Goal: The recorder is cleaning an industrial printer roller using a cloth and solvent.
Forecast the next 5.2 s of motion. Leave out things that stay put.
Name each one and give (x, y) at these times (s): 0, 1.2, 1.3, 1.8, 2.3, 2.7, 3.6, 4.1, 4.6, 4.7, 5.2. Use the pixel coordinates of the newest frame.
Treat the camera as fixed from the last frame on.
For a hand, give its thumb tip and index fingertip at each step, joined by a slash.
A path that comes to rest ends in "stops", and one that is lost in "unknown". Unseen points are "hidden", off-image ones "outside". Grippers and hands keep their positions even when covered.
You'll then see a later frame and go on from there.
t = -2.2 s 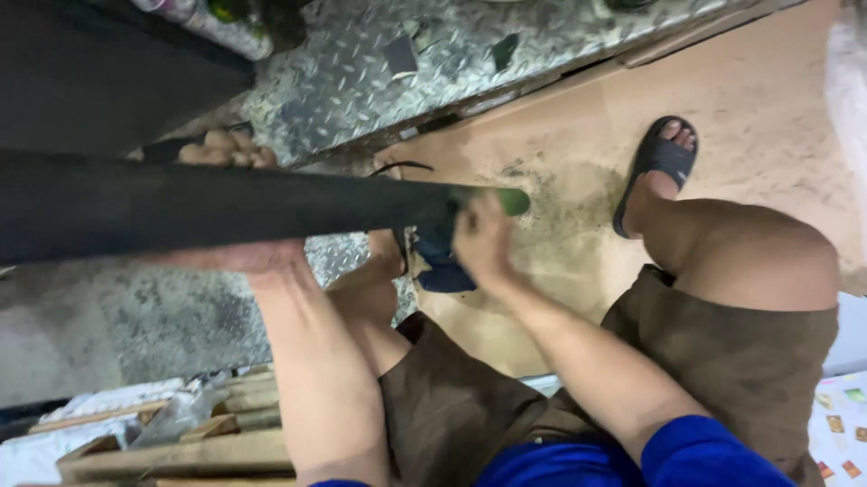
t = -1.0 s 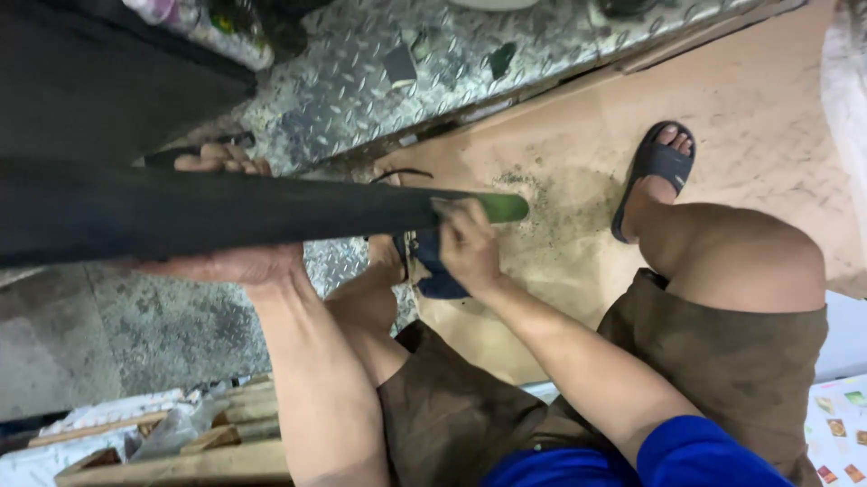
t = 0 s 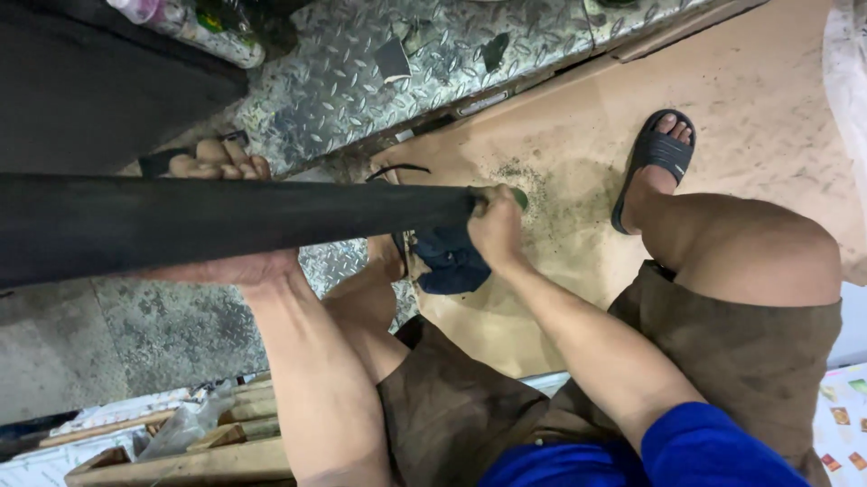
long black printer roller: (230, 218) (214, 229) (210, 217) (202, 199) (234, 216) (223, 214) (218, 214) (168, 166) (234, 176) (231, 159) (176, 96)
small dark scrubbing pad: (477, 198) (434, 202) (468, 188) (460, 187) (432, 199) (436, 199) (413, 197) (517, 145) (589, 69) (568, 55) (532, 24)
left hand: (119, 282)/(214, 190) (135, 276)/(223, 194) (120, 280)/(215, 184) (127, 274)/(192, 171) (140, 293)/(214, 188) (132, 286)/(192, 177) (119, 297)/(207, 187) (138, 230)/(183, 135) (285, 180)/(207, 136) (296, 176)/(219, 130) (374, 192)/(331, 136)
right hand: (472, 205)/(462, 189) (452, 206)/(443, 196) (473, 194)/(461, 181) (464, 194)/(457, 179) (439, 214)/(428, 193) (444, 209)/(433, 192) (432, 211)/(421, 190) (518, 157)/(514, 140) (601, 72)/(591, 44) (583, 68)/(588, 39) (545, 42)/(532, 15)

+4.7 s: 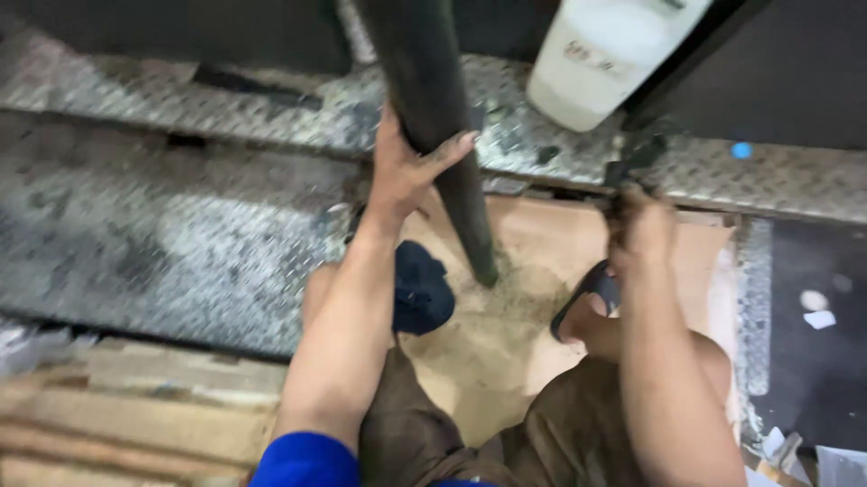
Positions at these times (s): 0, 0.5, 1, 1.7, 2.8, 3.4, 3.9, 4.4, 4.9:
long black printer roller: (429, 108) (438, 54) (514, 15) outside (839, 31) (768, 50) (630, 38) (512, 114) (504, 134)
small dark scrubbing pad: (619, 177) (613, 148) (594, 130) (607, 127) (605, 132) (603, 142) (645, 143) (664, 119) (659, 120)
left hand: (468, 143)/(432, 88) (510, 180)/(500, 133) (551, 203)/(535, 161) (589, 226)/(604, 130) (593, 251)/(566, 189) (588, 258)/(562, 175) (580, 242)/(568, 188) (515, 179)/(561, 177) (469, 174)/(534, 154)
right hand: (626, 189)/(634, 174) (616, 161)/(614, 143) (600, 163)/(597, 137) (675, 161)/(645, 139) (642, 152)/(613, 135) (642, 150)/(625, 138) (623, 162)/(626, 135) (664, 145)/(676, 122) (665, 141)/(674, 124)

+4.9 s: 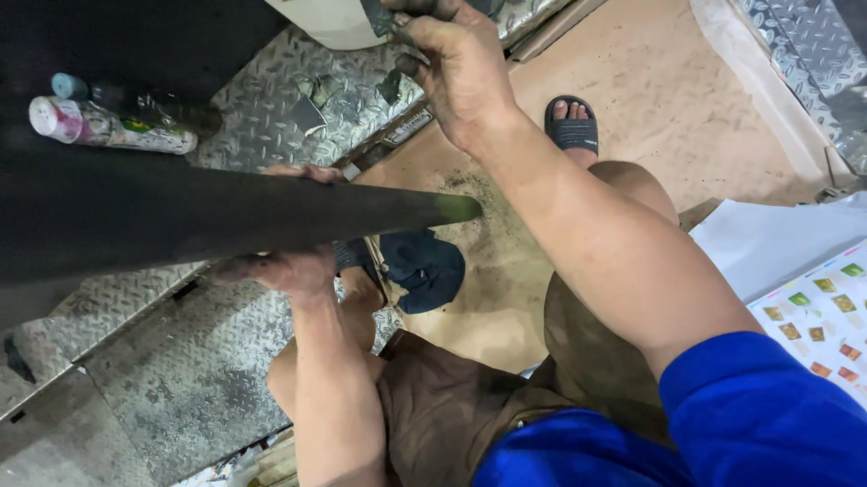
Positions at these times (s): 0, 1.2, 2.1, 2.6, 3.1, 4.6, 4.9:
long black printer roller: (224, 214) (212, 225) (215, 228) (215, 226) (209, 254) (113, 276) (90, 272)
small dark scrubbing pad: (381, 16) (375, 24) (373, 24) (374, 25) (344, 40) outside outside
left hand: (219, 289)/(290, 183) (222, 287)/(311, 188) (221, 290)/(311, 189) (218, 289)/(303, 186) (275, 304)/(302, 201) (120, 340)/(175, 231) (132, 331)/(188, 226)
right hand: (411, 29)/(400, 4) (410, 35)/(393, 14) (410, 34)/(391, 14) (410, 33)/(391, 14) (382, 53)/(357, 29) outside outside

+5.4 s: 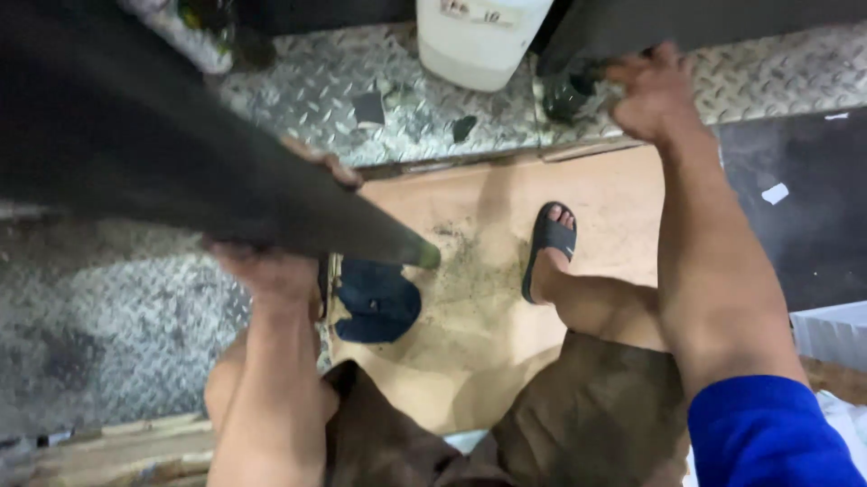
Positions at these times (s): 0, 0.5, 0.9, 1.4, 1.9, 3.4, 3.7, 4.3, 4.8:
long black printer roller: (210, 176) (227, 173) (231, 177) (211, 158) (237, 183) (314, 217) stops
small dark scrubbing pad: (596, 70) (583, 83) (583, 84) (595, 78) (583, 86) (434, 252) (442, 258) (447, 265) (432, 258)
left hand: (221, 263)/(311, 165) (221, 259)/(315, 168) (212, 262)/(310, 164) (208, 245)/(290, 153) (212, 261)/(306, 163) (157, 277)/(244, 179) (168, 296)/(257, 189) (152, 291)/(246, 178) (142, 283)/(242, 177)
right hand: (617, 102)/(604, 79) (605, 115)/(580, 96) (596, 121)/(578, 96) (621, 108)/(600, 82) (603, 112)/(588, 87) (432, 259)/(435, 252) (439, 260)/(441, 258) (442, 266)/(443, 261) (434, 263)/(432, 262)

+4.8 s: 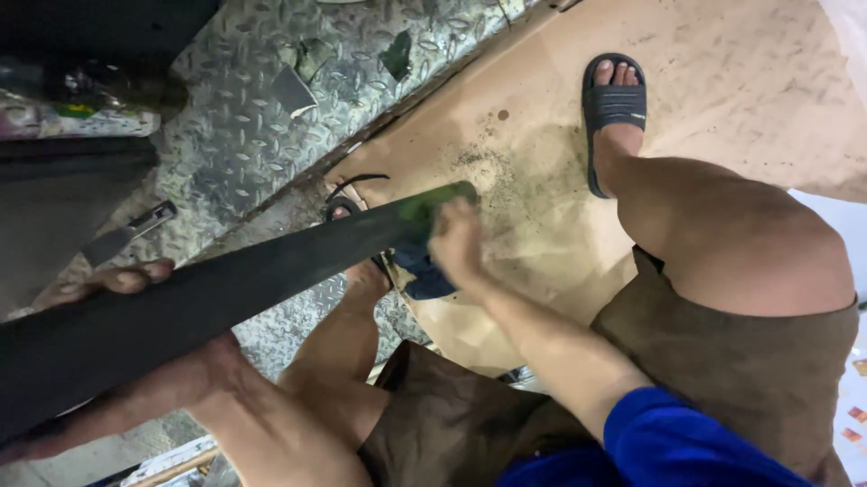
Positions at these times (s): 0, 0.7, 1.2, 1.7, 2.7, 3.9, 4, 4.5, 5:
long black printer roller: (224, 292) (209, 285) (217, 287) (215, 295) (204, 338) (218, 332) (214, 332) (207, 340) (206, 339)
small dark scrubbing pad: (438, 216) (445, 202) (419, 219) (431, 216) (455, 209) (433, 227) (415, 229) (441, 216) (407, 232)
left hand: (36, 467)/(97, 306) (28, 444)/(89, 299) (22, 459)/(95, 300) (40, 455)/(93, 302) outside/(122, 346) outside/(127, 342) outside/(129, 341) outside/(128, 347) outside/(125, 344)
right hand: (441, 221)/(438, 220) (444, 213)/(438, 205) (431, 221)/(430, 218) (432, 224)/(429, 214) (457, 211)/(446, 199) (438, 230)/(425, 217) (433, 234)/(419, 223) (444, 226)/(437, 217) (422, 238)/(410, 226)

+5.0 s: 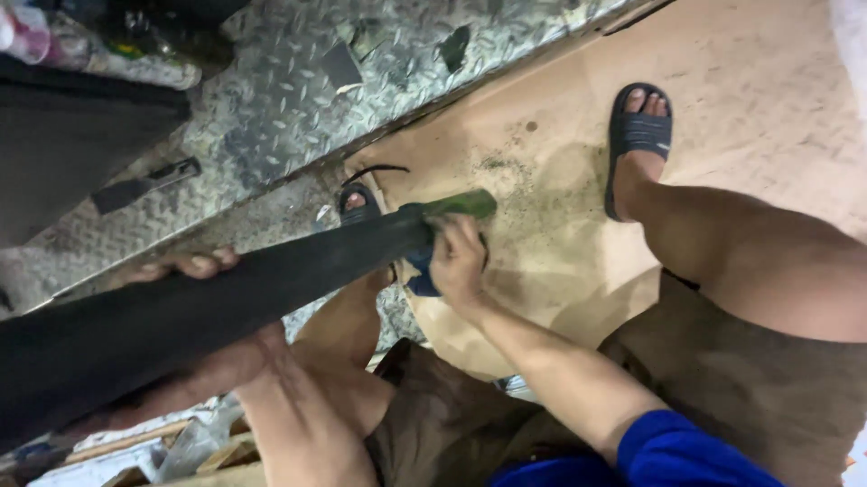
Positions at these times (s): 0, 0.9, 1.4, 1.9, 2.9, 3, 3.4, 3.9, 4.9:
small dark scrubbing pad: (432, 222) (445, 228) (450, 230) (472, 214) (453, 215) (467, 209) (462, 212) (437, 232) (459, 216)
left hand: (113, 440)/(160, 291) (121, 433)/(166, 290) (117, 442)/(169, 299) (121, 447)/(172, 304) (121, 437)/(170, 289) (114, 435)/(166, 285) (121, 440)/(170, 292) (118, 436)/(160, 291) (112, 433)/(168, 287)
right hand: (446, 230)/(435, 217) (449, 236)/(450, 223) (456, 239)/(454, 228) (478, 220)/(472, 205) (459, 226)/(457, 215) (467, 223)/(465, 213) (463, 227)/(466, 211) (447, 240)/(451, 227) (460, 225)/(460, 214)

